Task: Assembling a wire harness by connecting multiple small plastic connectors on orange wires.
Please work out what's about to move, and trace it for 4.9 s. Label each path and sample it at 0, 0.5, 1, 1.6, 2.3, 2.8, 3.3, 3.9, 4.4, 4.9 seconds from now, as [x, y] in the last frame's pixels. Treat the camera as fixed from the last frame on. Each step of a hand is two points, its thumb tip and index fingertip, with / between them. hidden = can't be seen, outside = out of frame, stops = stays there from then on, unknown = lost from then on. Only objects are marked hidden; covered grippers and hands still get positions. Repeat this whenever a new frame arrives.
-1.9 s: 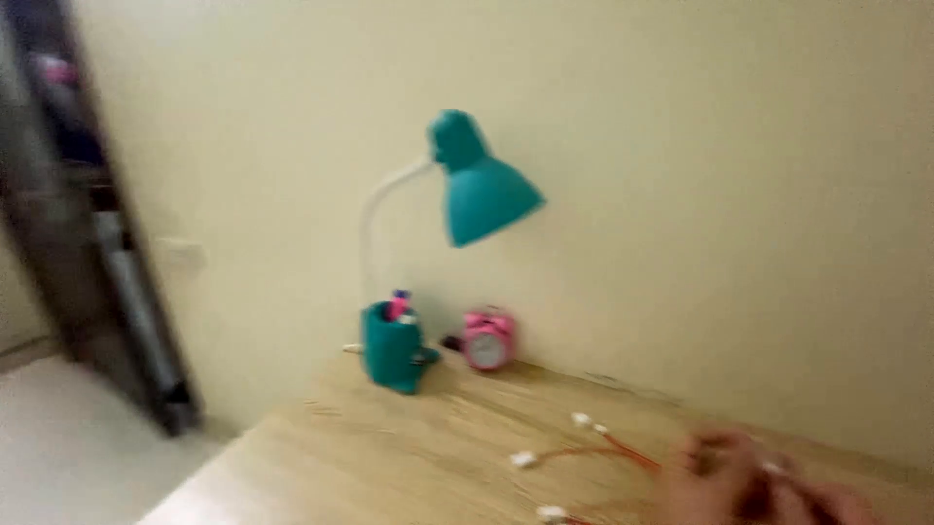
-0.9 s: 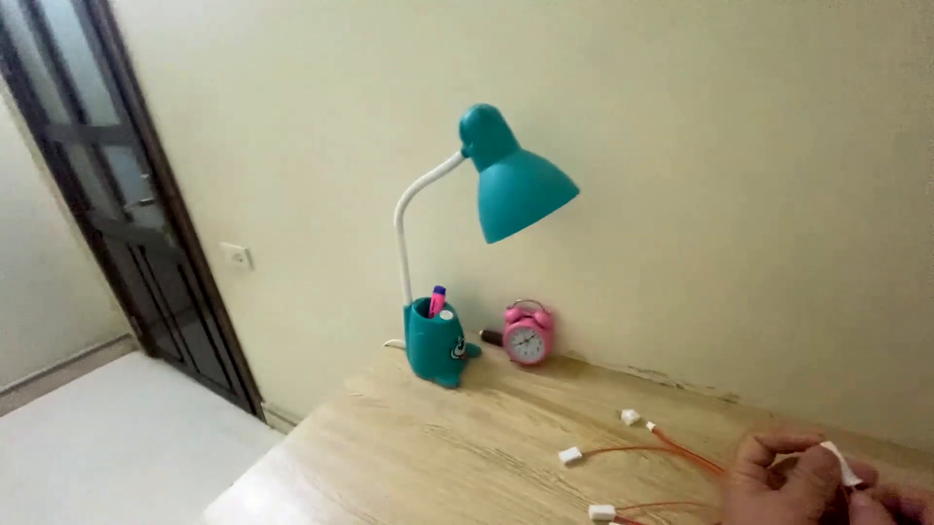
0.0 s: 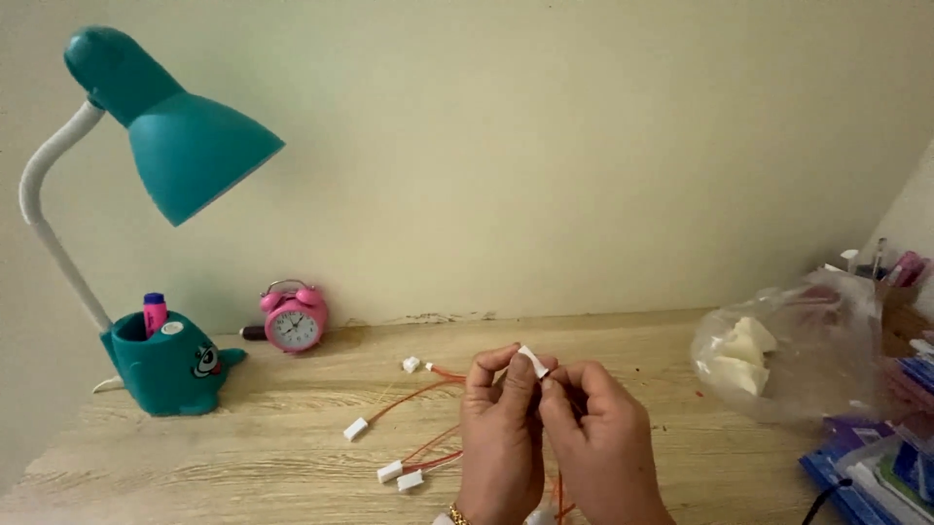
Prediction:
orange wire harness with white connectors: [556, 489] [555, 502] [552, 480] [565, 490] [556, 503] [630, 510] outside [487, 509] [512, 520] outside
small white plastic connector: [533, 362] [530, 363] [538, 355] [538, 358] [523, 351] [536, 357] [530, 356] [470, 403] [482, 413] [476, 426]
left hand: [520, 360]/[516, 360] [519, 363]/[513, 363] [548, 369]/[540, 344] [541, 365]/[539, 353] [520, 352]/[519, 336] [521, 358]/[517, 345] [517, 361]/[513, 349] [472, 403]/[476, 387] [461, 436]/[461, 412] [423, 475]/[424, 439]
right hand: [551, 390]/[551, 400] [547, 386]/[547, 399] [557, 369]/[550, 369] [562, 374]/[554, 370] [550, 386]/[551, 381] [555, 384]/[556, 388] [547, 387]/[541, 381] [507, 420]/[506, 416] [504, 428]/[509, 424] [519, 412]/[527, 403]

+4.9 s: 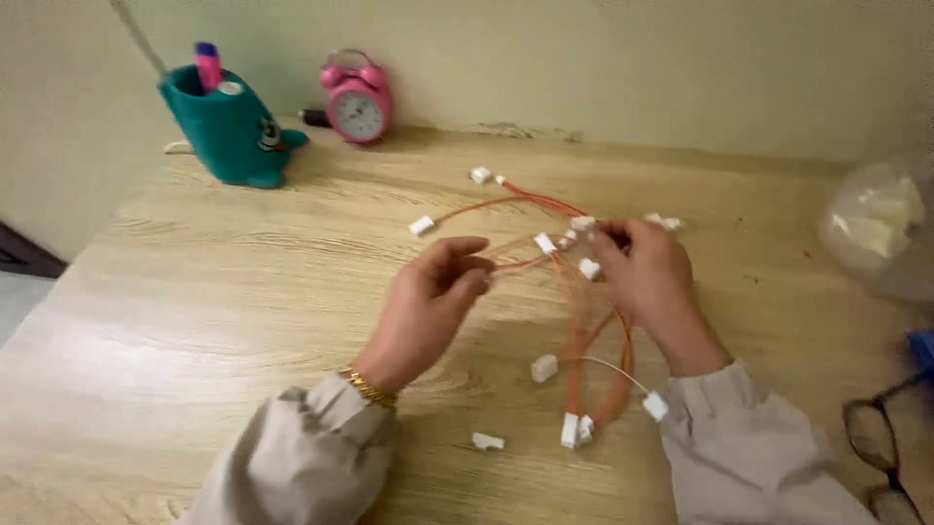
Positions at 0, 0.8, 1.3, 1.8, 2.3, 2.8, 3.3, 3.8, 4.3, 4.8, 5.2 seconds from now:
orange wire harness with white connectors: [595, 343] [595, 343] [595, 343] [591, 339] [595, 339] [625, 332] [619, 320] [626, 324] [625, 322] [632, 331] [622, 330]
small white plastic connector: [487, 442] [483, 440] [483, 441] [482, 443] [512, 317] [541, 197] [562, 201] [575, 202] [578, 203] stops
left hand: [483, 277]/[487, 244] [501, 479]/[502, 428] [493, 464]/[488, 443] [493, 462]/[489, 445] [499, 375]/[493, 380] [535, 194]/[541, 180] [550, 195]/[564, 184] [562, 196]/[578, 183] [564, 195]/[581, 184] [569, 197]/[580, 186] [575, 194]/[581, 185]
right hand: [590, 237]/[599, 231] [698, 194]/[694, 191] [692, 208]/[691, 200] [609, 291]/[607, 302] [610, 297]/[619, 310] [614, 243]/[618, 262] [602, 229]/[601, 231] [614, 221]/[611, 226] stops

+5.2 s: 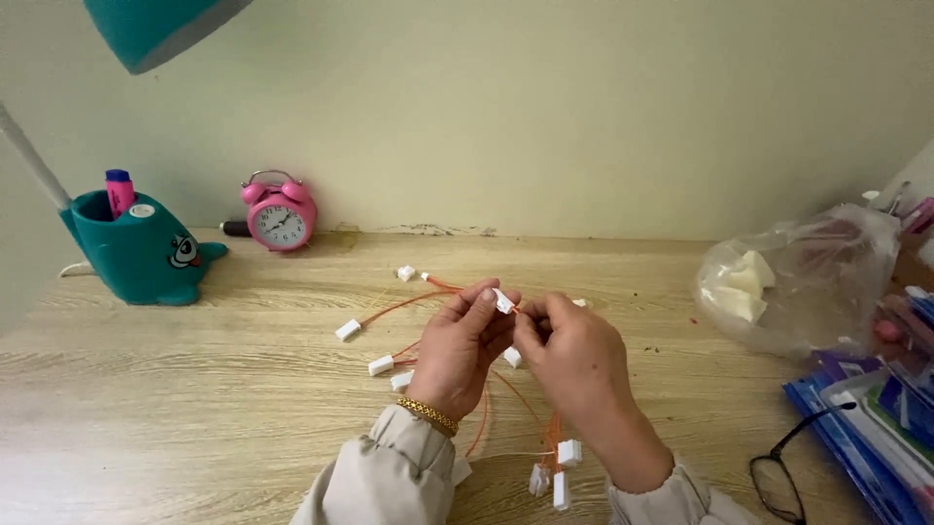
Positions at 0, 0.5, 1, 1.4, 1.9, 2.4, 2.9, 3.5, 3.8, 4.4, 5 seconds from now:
orange wire harness with white connectors: [543, 423] [542, 418] [542, 414] [541, 415] [536, 391] [535, 400] stops
small white plastic connector: [502, 302] [501, 293] [503, 285] [504, 287] [475, 290] [483, 299] [490, 299] [493, 303] [494, 302] stops
left hand: [492, 293]/[498, 283] [491, 288]/[497, 277] [503, 294]/[493, 272] [508, 297]/[496, 280] [467, 294]/[476, 273] [477, 301]/[483, 277] [484, 300]/[487, 274] [489, 302]/[494, 275] [488, 303]/[498, 275] [482, 295]/[487, 277] [488, 296]/[491, 279]

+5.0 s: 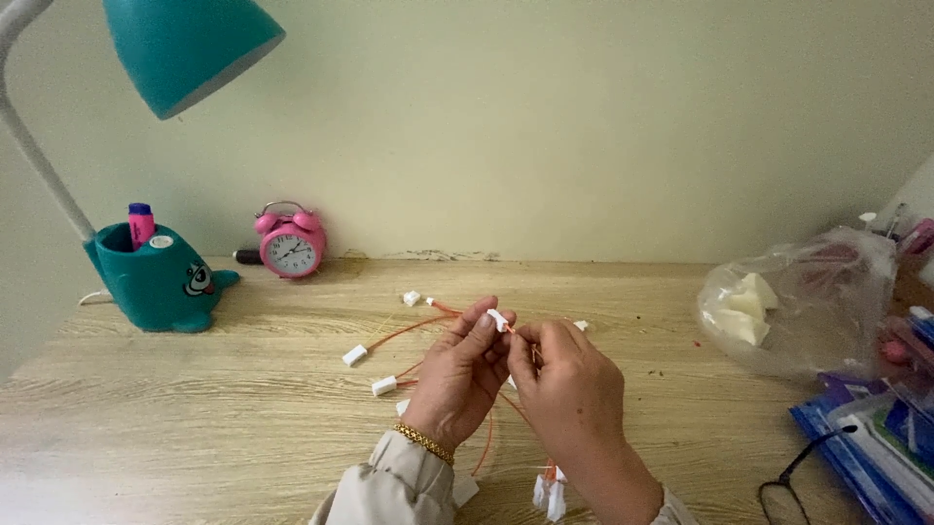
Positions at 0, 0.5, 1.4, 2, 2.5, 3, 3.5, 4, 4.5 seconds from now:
orange wire harness with white connectors: [531, 426] [530, 432] [526, 434] [529, 435] [533, 446] [545, 467] [545, 464] [538, 452] [536, 449]

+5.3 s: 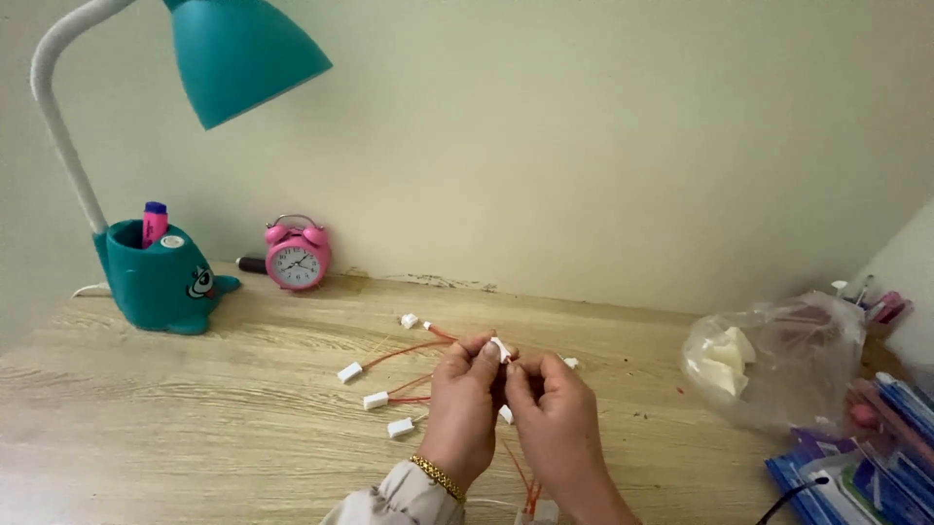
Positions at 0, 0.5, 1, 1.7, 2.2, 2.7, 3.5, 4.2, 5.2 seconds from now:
orange wire harness with white connectors: [524, 478] [523, 478] [527, 484] [524, 481] [517, 463] [541, 435] [486, 428] [503, 441] [496, 465]
small white plastic connector: [501, 349] [496, 346] [504, 350] [500, 339] [487, 326] [462, 325] [449, 305] [475, 312] [489, 320]
left hand: [494, 348]/[492, 341] [489, 344]/[487, 337] [497, 347]/[494, 340] [501, 342]/[497, 328] [495, 331]/[486, 313] [457, 323]/[458, 309] [440, 302]/[447, 300] [467, 308]/[468, 306] [483, 318]/[478, 312]
right hand: [512, 370]/[509, 383] [510, 369]/[504, 376] [514, 367]/[511, 374] [517, 359]/[512, 387] [508, 347]/[496, 352] [478, 352]/[469, 356] [484, 358]/[476, 343] [497, 350]/[491, 355] [503, 353]/[503, 362]

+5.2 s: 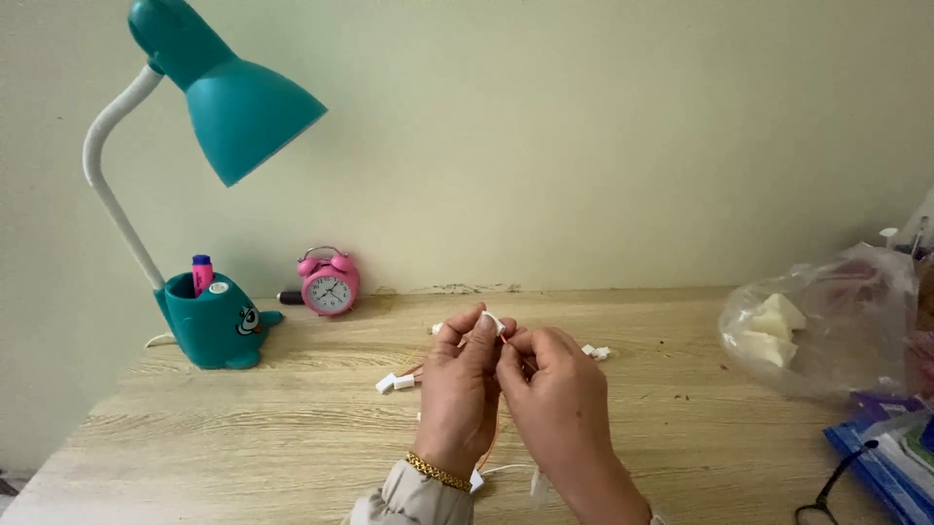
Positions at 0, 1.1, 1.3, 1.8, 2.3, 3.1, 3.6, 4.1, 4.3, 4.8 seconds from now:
orange wire harness with white connectors: [514, 459] [518, 465] [517, 465] [517, 428] [519, 429] [528, 430] [520, 432] [467, 453] [467, 455] [473, 449]
small white plastic connector: [493, 322] [497, 324] [499, 322] [477, 319] [487, 317] [494, 319] [486, 314] [455, 330] [455, 330] [467, 333]
left hand: [487, 321]/[482, 315] [490, 325]/[487, 316] [493, 325]/[488, 316] [470, 317]/[470, 311] [492, 325]/[481, 304] [500, 324]/[490, 307] [496, 321]/[485, 298] [456, 339]/[459, 320] [458, 339]/[457, 320] [463, 328]/[466, 318]
right hand: [509, 351]/[510, 360] [504, 345]/[512, 362] [509, 344]/[514, 364] [501, 345]/[501, 360] [507, 344]/[502, 347] [518, 342]/[511, 351] [511, 343]/[510, 356] [462, 355]/[455, 371] [463, 356]/[462, 376] [463, 357]/[463, 376]

